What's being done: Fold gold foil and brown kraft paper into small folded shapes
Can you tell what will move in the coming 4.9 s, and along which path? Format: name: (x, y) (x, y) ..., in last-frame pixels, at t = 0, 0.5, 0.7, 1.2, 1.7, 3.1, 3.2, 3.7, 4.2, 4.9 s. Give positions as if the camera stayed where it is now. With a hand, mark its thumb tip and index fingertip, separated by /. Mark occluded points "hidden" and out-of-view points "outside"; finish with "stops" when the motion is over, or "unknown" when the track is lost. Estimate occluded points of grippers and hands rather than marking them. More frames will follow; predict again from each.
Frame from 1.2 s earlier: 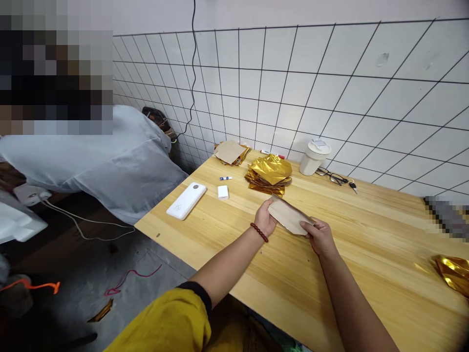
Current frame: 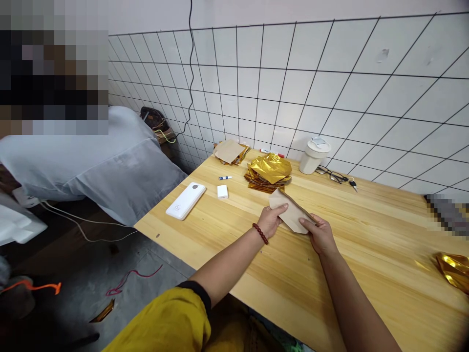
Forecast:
left hand: (290, 206)/(288, 204) (293, 209)/(293, 206) (294, 210)/(292, 205) (285, 203)/(288, 205) (278, 200)/(281, 199) (283, 202)/(285, 200) (282, 202)/(285, 201) (275, 200)/(282, 200) (274, 193)/(282, 196) (285, 203)/(286, 201)
right hand: (299, 220)/(299, 218) (306, 215)/(307, 210) (304, 215)/(305, 209) (304, 214)/(305, 211) (309, 212)/(307, 215) (298, 224)/(302, 230) (298, 226)/(300, 228) (301, 226)/(303, 227) (301, 222)/(301, 218) (315, 213)/(304, 209)

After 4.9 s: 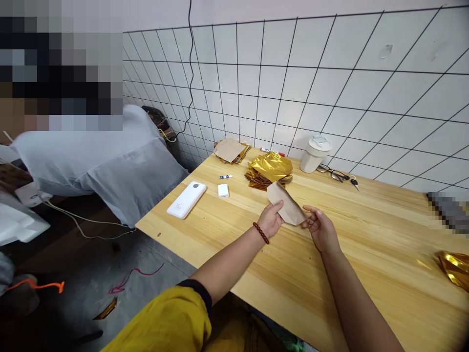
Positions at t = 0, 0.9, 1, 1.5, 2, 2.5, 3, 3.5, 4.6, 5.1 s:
gold foil sheet with brown kraft backing: (287, 204) (283, 203) (283, 203) (284, 203) (284, 203) (310, 201) (310, 212) (294, 205) (290, 205) (292, 209)
left hand: (286, 201)/(287, 200) (283, 203)/(285, 198) (285, 205)/(286, 199) (288, 204)/(286, 201) (294, 209)/(290, 206) (303, 221)/(300, 214) (299, 213)/(296, 212) (287, 201)/(288, 203) (292, 209)/(285, 202) (294, 215)/(288, 206)
right hand: (316, 211)/(305, 208) (294, 221)/(294, 211) (294, 220)/(293, 213) (298, 216)/(303, 209) (298, 217)/(299, 218) (301, 216)/(304, 215) (301, 216)/(305, 219) (307, 212)/(304, 215) (309, 215)/(312, 200) (309, 213)/(306, 211)

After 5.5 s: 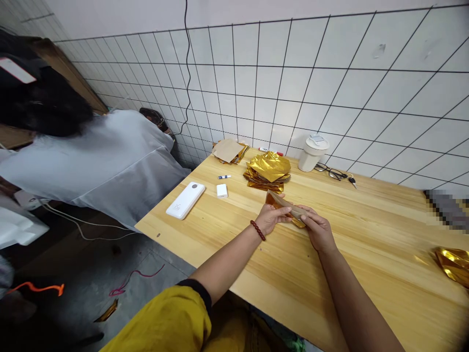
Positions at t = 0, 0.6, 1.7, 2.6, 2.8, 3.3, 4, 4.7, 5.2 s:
gold foil sheet with brown kraft backing: (287, 208) (294, 205) (295, 206) (297, 206) (296, 207) (296, 209) (298, 204) (296, 200) (298, 208)
left hand: (291, 210)/(285, 196) (291, 216)/(292, 204) (279, 197)/(279, 198) (279, 198)/(278, 198) (296, 210)/(291, 207) (297, 211)/(293, 211) (287, 203)/(285, 205) (285, 202)/(284, 205) (301, 216)/(297, 210)
right hand: (301, 217)/(298, 212) (311, 210)/(308, 207) (300, 215)/(302, 213) (305, 211)/(307, 209) (305, 212)/(305, 212) (298, 214)/(301, 222) (314, 210)/(313, 211) (312, 209)/(308, 212) (300, 215)/(305, 223)

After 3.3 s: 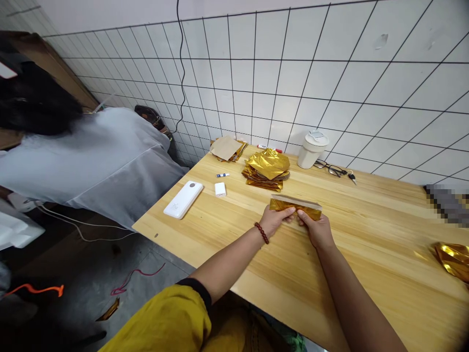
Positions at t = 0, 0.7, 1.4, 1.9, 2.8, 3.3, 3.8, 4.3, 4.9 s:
left hand: (297, 209)/(293, 209) (286, 201)/(284, 203) (285, 199)/(284, 203) (301, 213)/(297, 208) (293, 201)/(289, 203) (290, 205)/(290, 207) (281, 198)/(280, 200) (277, 197)/(279, 199) (296, 212)/(294, 215)
right hand: (298, 211)/(301, 219) (314, 208)/(313, 208) (312, 207)/(308, 210) (300, 213)/(305, 221) (314, 209)/(320, 211) (303, 210)/(307, 216) (310, 208)/(310, 211) (315, 206)/(310, 209) (295, 215)/(295, 220)

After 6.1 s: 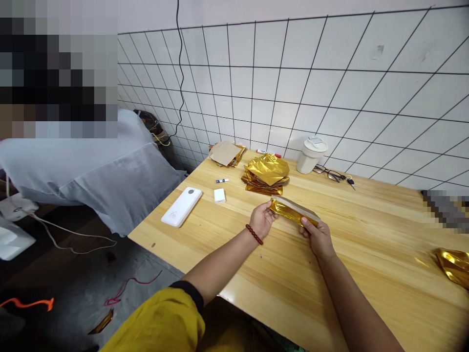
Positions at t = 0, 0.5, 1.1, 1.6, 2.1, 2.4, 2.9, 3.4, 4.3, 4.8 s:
left hand: (272, 201)/(274, 203) (296, 218)/(292, 220) (284, 207)/(284, 208) (277, 201)/(284, 206) (296, 221)/(292, 220) (288, 210)/(285, 214) (275, 201)/(278, 204) (278, 203)/(280, 206) (290, 214)/(288, 211) (287, 210)/(286, 211)
right hand: (301, 219)/(302, 228) (297, 220)/(300, 231) (307, 217)/(305, 228) (305, 217)/(304, 228) (296, 222)/(294, 221) (301, 219)/(299, 230) (313, 216)/(302, 222) (297, 220)/(299, 220) (297, 219)/(299, 218) (295, 222)/(293, 218)

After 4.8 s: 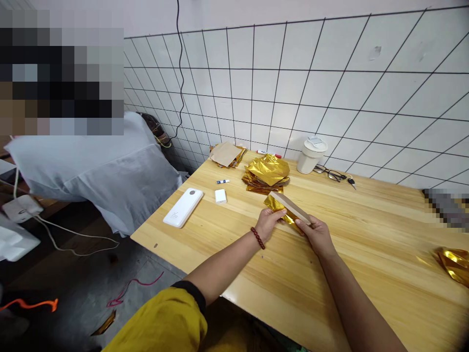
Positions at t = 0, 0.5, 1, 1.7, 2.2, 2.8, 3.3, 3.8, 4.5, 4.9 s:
gold foil sheet with brown kraft backing: (287, 210) (288, 209) (287, 208) (288, 212) (292, 208) (288, 210) (290, 207) (290, 207) (294, 206) (297, 205)
left hand: (288, 210)/(287, 211) (274, 200)/(280, 202) (286, 207)/(281, 213) (285, 210)/(283, 210) (285, 216)/(284, 211) (287, 214)/(283, 210) (290, 216)/(285, 210) (287, 213)/(286, 209) (287, 211)/(287, 209) (280, 202)/(288, 206)
right hand: (295, 222)/(293, 218) (296, 221)/(294, 217) (306, 216)/(301, 218) (311, 214)/(305, 216) (317, 211)/(312, 214) (301, 216)/(299, 211) (302, 216)/(303, 210) (304, 215)/(303, 217) unknown

